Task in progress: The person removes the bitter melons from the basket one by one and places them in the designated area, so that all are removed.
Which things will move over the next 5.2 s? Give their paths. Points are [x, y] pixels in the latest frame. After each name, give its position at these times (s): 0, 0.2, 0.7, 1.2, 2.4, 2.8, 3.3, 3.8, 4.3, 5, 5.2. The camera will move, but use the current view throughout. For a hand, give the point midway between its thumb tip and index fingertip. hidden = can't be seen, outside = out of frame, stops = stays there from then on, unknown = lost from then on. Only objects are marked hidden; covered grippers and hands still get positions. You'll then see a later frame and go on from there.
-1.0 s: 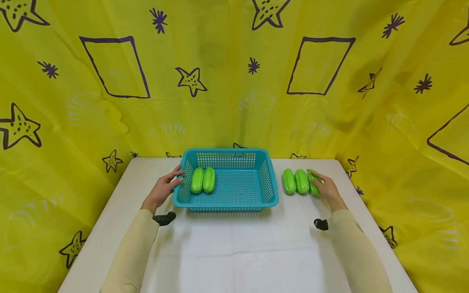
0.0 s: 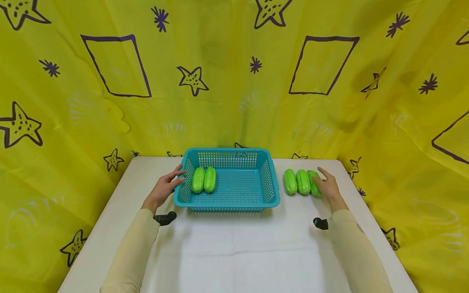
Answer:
right hand: [320, 171] [325, 161] [322, 153] [316, 157] [257, 139] [239, 145] [227, 155] [217, 160] [214, 166] [210, 171] [211, 170]

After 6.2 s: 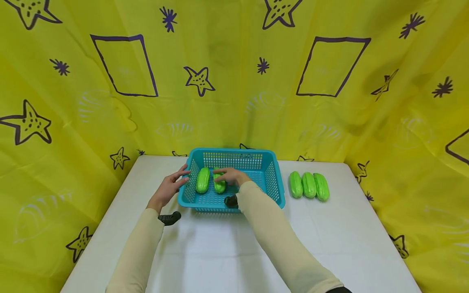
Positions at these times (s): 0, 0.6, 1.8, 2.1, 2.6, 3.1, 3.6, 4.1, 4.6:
green bitter melon: [219, 181] [226, 180] [242, 165] [253, 160] [283, 174] [308, 203] [313, 217] [308, 220] [307, 217]
right hand: [217, 177] [223, 177] [241, 159] [253, 152] [285, 167] [311, 197] [315, 210] [310, 213] [309, 210]

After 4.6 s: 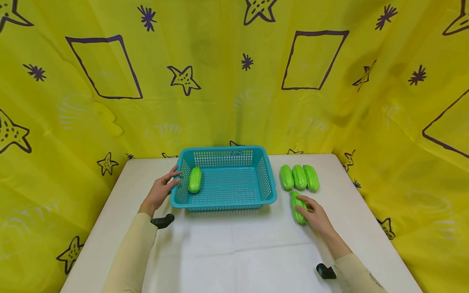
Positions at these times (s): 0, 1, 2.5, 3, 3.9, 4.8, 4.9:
right hand: [300, 202] [299, 201] [302, 175] [276, 148] [216, 135] [203, 152] [203, 152]

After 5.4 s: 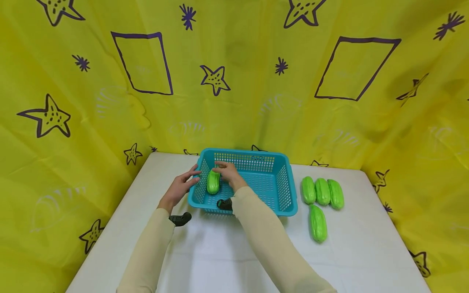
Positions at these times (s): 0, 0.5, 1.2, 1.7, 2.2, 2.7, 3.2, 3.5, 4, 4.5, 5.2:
green bitter melon: [213, 181] [213, 182] [213, 182] [220, 181] [224, 180] [228, 177] [234, 172] [241, 170] [251, 169] [277, 178] [315, 193]
right hand: [216, 166] [214, 173] [212, 176] [216, 176] [221, 175] [227, 171] [232, 166] [239, 163] [250, 163] [275, 173] [318, 189]

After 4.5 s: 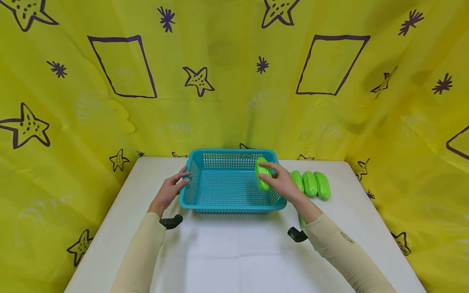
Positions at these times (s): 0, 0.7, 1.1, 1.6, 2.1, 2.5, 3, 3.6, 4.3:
green bitter melon: [264, 174] [301, 186] [325, 203] [328, 219] [324, 216] stops
right hand: [262, 170] [303, 182] [328, 197] [328, 212] [324, 209] stops

